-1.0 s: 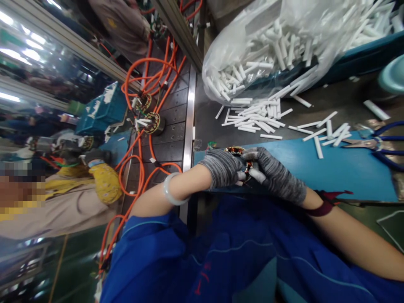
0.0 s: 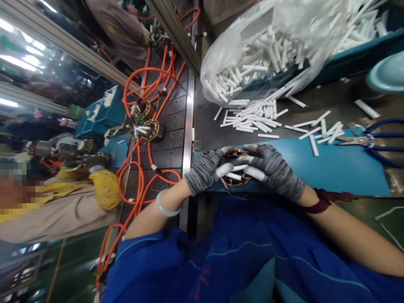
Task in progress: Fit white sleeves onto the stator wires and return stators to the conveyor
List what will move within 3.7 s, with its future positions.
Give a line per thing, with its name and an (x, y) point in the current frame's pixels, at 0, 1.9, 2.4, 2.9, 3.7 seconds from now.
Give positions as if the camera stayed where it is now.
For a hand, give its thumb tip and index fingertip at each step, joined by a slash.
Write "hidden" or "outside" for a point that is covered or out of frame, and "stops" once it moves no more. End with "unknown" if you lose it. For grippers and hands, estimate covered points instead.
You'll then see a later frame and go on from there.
copper-wound stator with orange cable: (237, 167) (239, 169) (246, 171) (240, 172) (239, 171)
left hand: (231, 164)/(232, 147) (240, 174)/(248, 163) (260, 177)/(261, 159) (191, 142)/(193, 123) (221, 161)/(223, 132)

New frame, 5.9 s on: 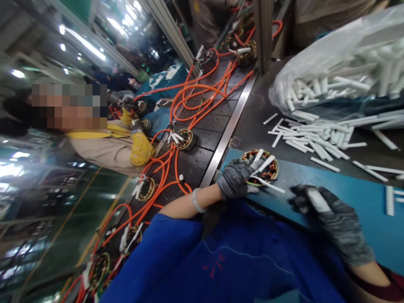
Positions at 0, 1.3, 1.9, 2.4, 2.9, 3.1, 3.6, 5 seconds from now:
copper-wound stator with orange cable: (259, 167) hidden (180, 181) (180, 181) (180, 181) (180, 181) (180, 181) hidden
copper-wound stator with orange cable: (184, 139) hidden (285, 176) (276, 177) (281, 179) (283, 180) (285, 179) (287, 184)

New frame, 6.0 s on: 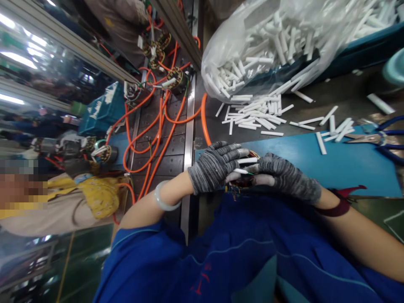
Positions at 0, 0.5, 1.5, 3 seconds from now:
copper-wound stator with orange cable: (244, 167) (244, 168) (241, 159) (242, 158)
left hand: (239, 173)/(249, 159) (243, 175)/(252, 162) (234, 173)/(233, 149) (243, 179)/(252, 173)
right hand: (252, 180)/(241, 176) (244, 176)/(248, 180) (263, 175)/(253, 164) (310, 154)/(314, 146)

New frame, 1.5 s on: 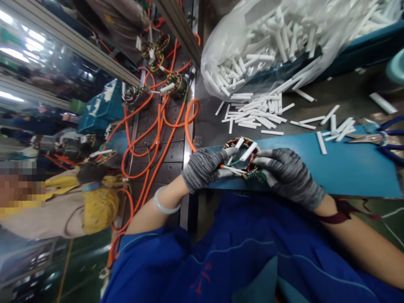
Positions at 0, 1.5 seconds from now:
left hand: (234, 172)/(234, 148) (243, 178)/(252, 172)
right hand: (263, 174)/(253, 163) (312, 154)/(315, 145)

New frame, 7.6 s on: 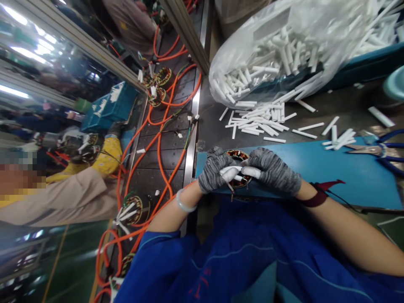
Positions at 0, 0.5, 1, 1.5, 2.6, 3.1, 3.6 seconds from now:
copper-wound stator with orange cable: (237, 167) (240, 172) (242, 171) (242, 169) (241, 169) (245, 157) (240, 154)
left hand: (236, 169)/(235, 169) (248, 175)/(246, 156) (246, 165)/(247, 153) (238, 170)/(250, 162) (257, 155)/(254, 151) (228, 180)/(234, 167) (240, 174)/(244, 161)
right hand: (240, 170)/(241, 171) (262, 167)/(256, 156) (259, 173)/(249, 165) (247, 172)/(240, 175) (267, 164)/(264, 157) (239, 172)/(243, 177) unknown

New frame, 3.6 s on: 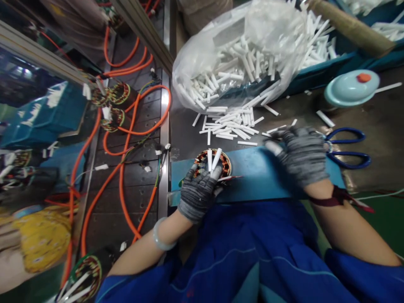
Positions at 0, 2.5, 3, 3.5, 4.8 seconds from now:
copper-wound stator with orange cable: (212, 168) hidden hidden (86, 239) (86, 239)
copper-wound stator with orange cable: (113, 119) (89, 134) hidden hidden (222, 174)
left hand: (219, 182)/(222, 168) (121, 124)/(112, 118) unknown

